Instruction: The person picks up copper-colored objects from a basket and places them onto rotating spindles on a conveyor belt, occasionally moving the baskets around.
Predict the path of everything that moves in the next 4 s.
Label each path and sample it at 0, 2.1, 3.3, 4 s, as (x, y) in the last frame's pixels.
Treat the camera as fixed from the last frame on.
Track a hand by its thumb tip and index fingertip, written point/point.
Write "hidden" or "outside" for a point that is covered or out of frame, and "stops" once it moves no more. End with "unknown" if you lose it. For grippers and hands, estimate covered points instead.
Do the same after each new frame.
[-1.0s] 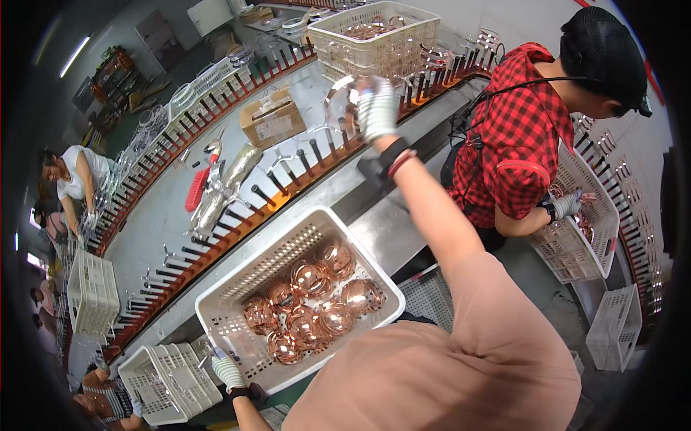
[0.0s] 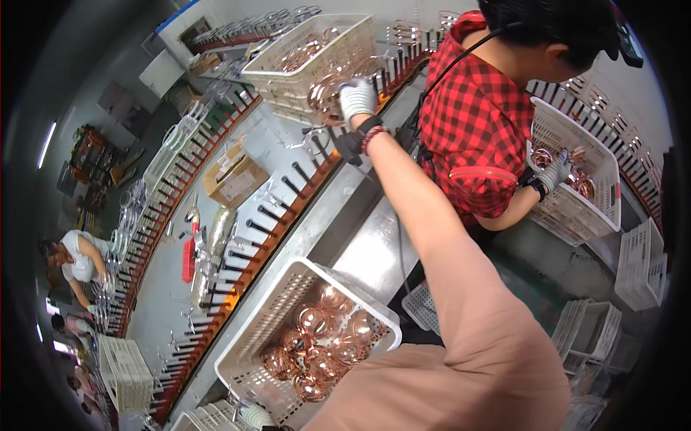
stack of copper rings: (333, 95) (318, 302) hidden hidden
left hand: (239, 395)/(241, 397) (244, 389)/(242, 390) (253, 395)/(254, 398) (255, 376)/(251, 377)
right hand: (343, 84)/(346, 86) (279, 224)/(279, 213) (317, 93)/(312, 95) (331, 109)/(337, 111)

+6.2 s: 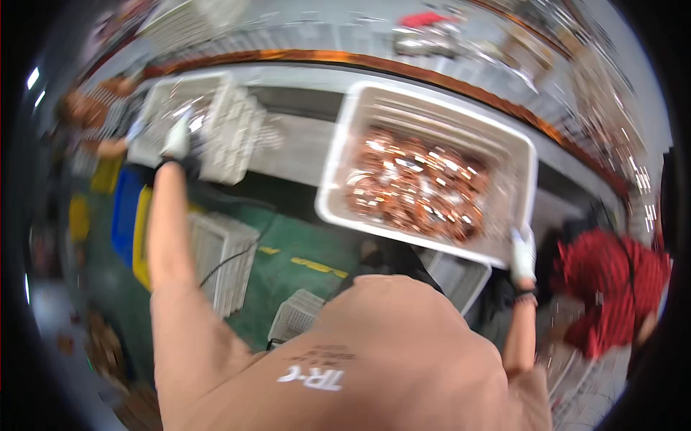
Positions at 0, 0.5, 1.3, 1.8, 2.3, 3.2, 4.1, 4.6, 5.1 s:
white perforated plastic basket: (426, 175) (404, 156) (383, 148) (395, 147) (409, 159) stops
stack of copper rings: hidden hidden (625, 163) (625, 163) (586, 122) (584, 113) (611, 139) (579, 127) (595, 134)
stack of copper rings: hidden hidden (593, 118) (593, 118) (593, 118) (549, 65) (551, 76) (419, 183) (412, 202)
left hand: (190, 112)/(197, 126) (423, 108)/(433, 86) (420, 102)/(425, 83) (405, 99)/(409, 75) (403, 110)/(410, 79) (394, 4)/(398, 23) (434, 23)/(434, 24) (410, 182)/(408, 179) (411, 187)/(410, 184)
right hand: (515, 232)/(518, 222) (482, 211)/(482, 201) (450, 347)/(450, 344) (633, 160)/(623, 146) (594, 116)/(584, 120) (588, 114)/(584, 121) (613, 147)/(613, 142) (583, 119)/(579, 121) (609, 114)/(606, 103)

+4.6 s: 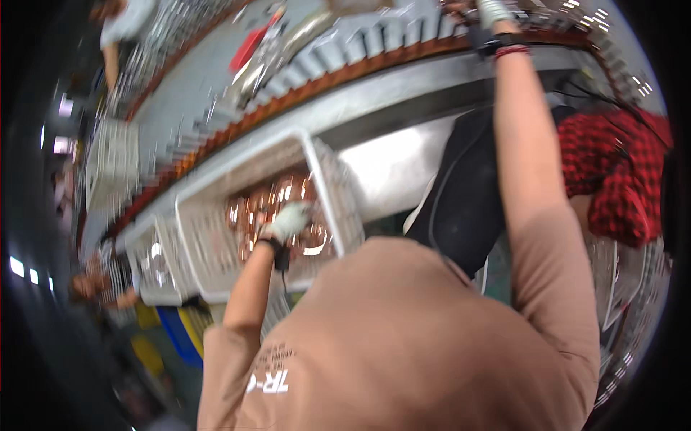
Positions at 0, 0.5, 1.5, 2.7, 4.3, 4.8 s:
stack of copper rings: (460, 10) (417, 18) (288, 196) hidden hidden hidden
stack of copper rings: (306, 224) (324, 234) (302, 243) hidden hidden hidden
stack of copper rings: hidden hidden hidden (448, 7) outside (424, 25)
left hand: (309, 219)/(312, 213) (319, 219)/(322, 213) (283, 183)/(289, 176) (302, 170)/(302, 159) outside (394, 4)/outside
right hand: outside/(466, 0) outside (319, 158)/(292, 131) (340, 172)/(338, 168) (290, 183)/(288, 173) (302, 202)/(293, 195)

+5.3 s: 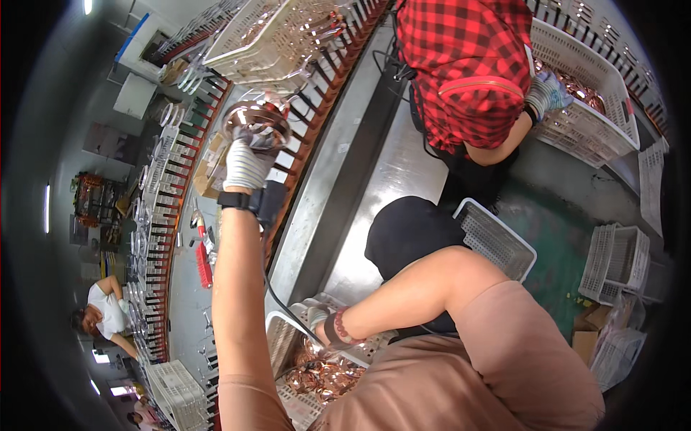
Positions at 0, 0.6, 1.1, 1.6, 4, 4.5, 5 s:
stack of copper rings: (257, 126) (259, 145) (275, 160) (251, 150) (204, 230) (334, 314) (321, 304)
stack of copper rings: hidden hidden hidden hidden (244, 182) (234, 221) (249, 143)
left hand: (263, 113)/(275, 109) (244, 142)/(240, 126) (249, 163)/(255, 149) (241, 143)/(259, 146) (186, 230)/(183, 213) (315, 309)/(316, 299) (294, 308)/(295, 298)
right hand: (340, 331)/(335, 327) (339, 323)/(337, 321) (320, 327)/(316, 321) (334, 334)/(332, 326) (241, 165)/(264, 135) (232, 208)/(233, 199) (243, 130)/(245, 125)

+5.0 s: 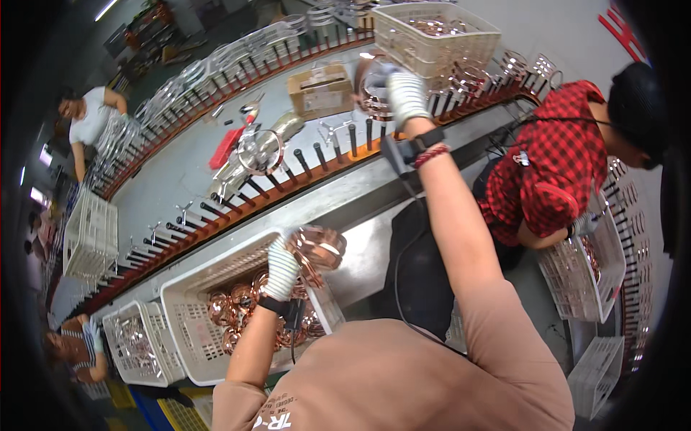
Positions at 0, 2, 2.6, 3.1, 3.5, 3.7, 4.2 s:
stack of copper rings: (316, 252) (178, 210) (203, 244) (312, 270) (315, 257) (311, 259) (331, 251)
stack of copper rings: (377, 86) (383, 120) (417, 90) (355, 108) (397, 83) (419, 87) (411, 104)
left hand: (293, 240)/(299, 232) (155, 222)/(163, 218) (186, 236)/(192, 228) (304, 255)/(310, 241) (308, 240)/(316, 227) (302, 246)/(308, 232) (324, 238)/(329, 224)
right hand: (385, 75)/(382, 73) (380, 122)/(384, 118) (435, 88)/(432, 83) (360, 101)/(371, 97) (415, 72)/(417, 60) (437, 78)/(438, 73) (420, 95)/(425, 101)

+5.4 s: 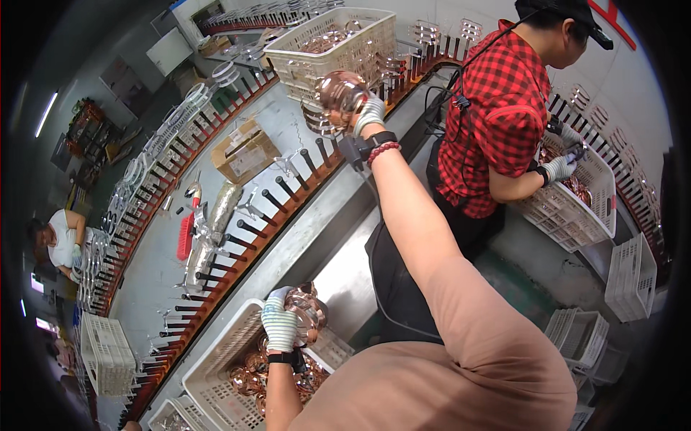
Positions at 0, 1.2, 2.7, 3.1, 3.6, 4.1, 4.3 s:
stack of copper rings: (342, 97) (328, 110) (279, 364) (287, 346) (287, 346) (287, 346) hidden
left hand: (291, 307)/(290, 290) (287, 310)/(287, 292) (267, 347)/(279, 341) (260, 347)/(280, 342) (272, 360)/(275, 354) (239, 287)/(253, 274) (220, 243)/(251, 236)
right hand: (363, 86)/(350, 80) (338, 113)/(339, 100) (264, 357)/(255, 355) (262, 336)/(245, 327) (237, 223)/(243, 226) (294, 245)/(299, 241) (288, 297)/(291, 289)

